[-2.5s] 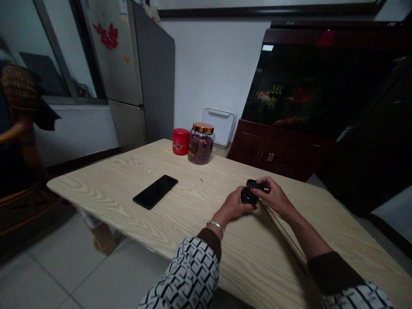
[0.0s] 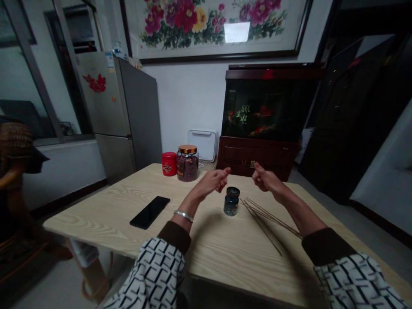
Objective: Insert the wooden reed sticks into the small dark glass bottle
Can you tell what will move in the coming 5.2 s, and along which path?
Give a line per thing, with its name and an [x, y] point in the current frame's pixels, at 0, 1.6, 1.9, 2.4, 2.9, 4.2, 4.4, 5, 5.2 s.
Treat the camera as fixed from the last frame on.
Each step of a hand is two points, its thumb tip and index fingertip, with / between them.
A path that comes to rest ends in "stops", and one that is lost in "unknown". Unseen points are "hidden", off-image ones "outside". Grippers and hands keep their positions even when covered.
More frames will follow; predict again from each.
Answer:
left hand: [230, 171]/[226, 185] [237, 207]/[232, 197] stops
right hand: [261, 156]/[261, 176] [223, 191]/[236, 191] [234, 200]/[224, 181] [229, 195]/[230, 189] [230, 195]/[230, 187] [232, 196]/[230, 189] [232, 200]/[224, 186] [234, 192]/[230, 183] [237, 193]/[239, 184]

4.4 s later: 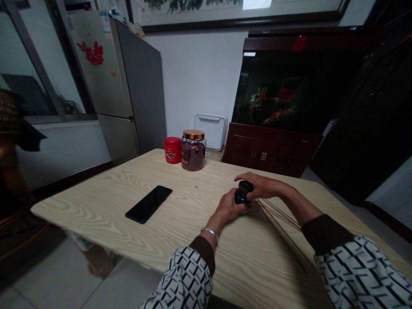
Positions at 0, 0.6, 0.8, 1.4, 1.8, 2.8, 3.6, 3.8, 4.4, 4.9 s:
round dark bottle cap: [246, 186] [249, 179] [256, 185] [251, 224] [247, 231] stops
thin wooden reed stick: hidden hidden hidden hidden hidden [280, 190] [269, 169] [259, 173] stops
thin wooden reed stick: hidden hidden hidden hidden hidden hidden hidden hidden [267, 207] [296, 174]
right hand: [246, 198]/[236, 180] [249, 189]/[243, 177] [254, 192]/[256, 180] [251, 230]/[257, 216] [255, 234]/[257, 223] [281, 195]/[280, 189] [257, 179]/[258, 178] [250, 186]/[249, 187] [269, 220]/[271, 221] [289, 176]/[290, 178]

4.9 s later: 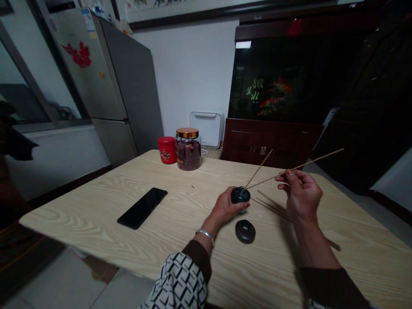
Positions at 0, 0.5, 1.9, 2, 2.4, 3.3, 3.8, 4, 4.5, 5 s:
thin wooden reed stick: [294, 168] [267, 166] [259, 166] stops
thin wooden reed stick: hidden hidden [275, 201] [279, 199] [306, 177] [254, 168] stops
thin wooden reed stick: hidden hidden hidden hidden hidden hidden [282, 212] [282, 212] [296, 180] [286, 165]
right hand: [286, 171]/[288, 173] [260, 174]/[262, 176] [273, 199]/[269, 198] [274, 193]/[271, 193] [311, 172]/[316, 172] [272, 178]/[272, 179] [283, 211]/[283, 213] [282, 211]/[281, 212] [298, 181]/[300, 179] [278, 172]/[282, 172]

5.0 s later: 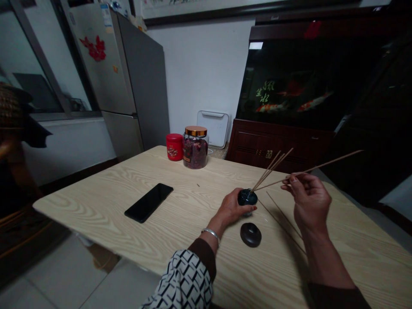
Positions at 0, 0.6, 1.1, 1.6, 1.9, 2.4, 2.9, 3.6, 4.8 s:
thin wooden reed stick: [306, 171] [274, 170] stops
thin wooden reed stick: [291, 224] [291, 224] [297, 219] [313, 179] [306, 173] [269, 161] stops
thin wooden reed stick: [288, 233] [288, 233] [288, 233] [288, 233] [288, 233] [288, 233] [287, 228] [318, 173] [266, 156]
left hand: [257, 209]/[248, 193] [256, 209]/[248, 193] [256, 208]/[248, 193] [257, 209]/[248, 194] [257, 209]/[248, 193] [257, 209]/[249, 193] [256, 209]/[249, 194] [257, 209]/[248, 193] [248, 212]/[239, 186]
right hand: [291, 177]/[295, 177] [287, 201]/[289, 204] [294, 215]/[294, 218] [298, 182]/[300, 181] [283, 181]/[284, 180] [268, 189]/[267, 191] [285, 222]/[287, 224] [293, 180]/[294, 180] [243, 201]/[247, 191]

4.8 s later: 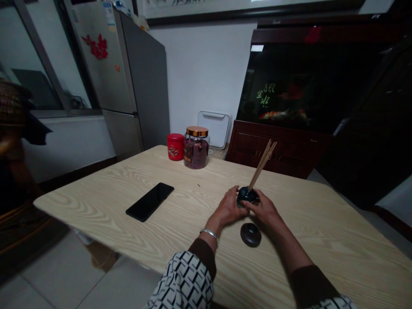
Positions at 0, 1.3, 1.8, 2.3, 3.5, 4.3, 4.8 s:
round dark bottle cap: [250, 234] [250, 234] [250, 234] [250, 234] [250, 234] [255, 227] [252, 179]
small dark glass bottle: [248, 198] [266, 188] [266, 188] [266, 188] [244, 196] stops
left hand: [248, 212]/[239, 186] [307, 107]/[292, 51] [253, 180]/[244, 143] [246, 176]/[242, 151] [253, 206]/[246, 190] stops
right hand: [243, 201]/[247, 191] outside [356, 186]/[342, 144] [312, 185]/[297, 162] unknown

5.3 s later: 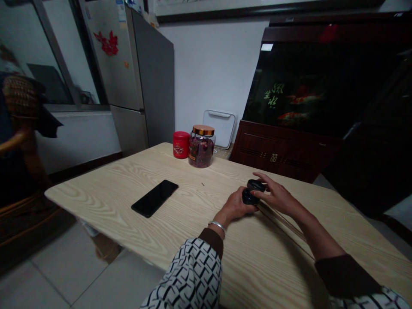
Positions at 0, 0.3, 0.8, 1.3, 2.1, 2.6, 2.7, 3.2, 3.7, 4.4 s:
left hand: [259, 210]/[251, 192] [257, 210]/[252, 193] [258, 210]/[251, 192] [258, 210]/[251, 192] [251, 224]/[245, 210] [341, 163]/[308, 209] unknown
right hand: [253, 191]/[253, 175] [244, 190]/[254, 183] [257, 174]/[262, 165] [253, 184]/[257, 168] [270, 218]/[271, 224] outside/[390, 218] unknown

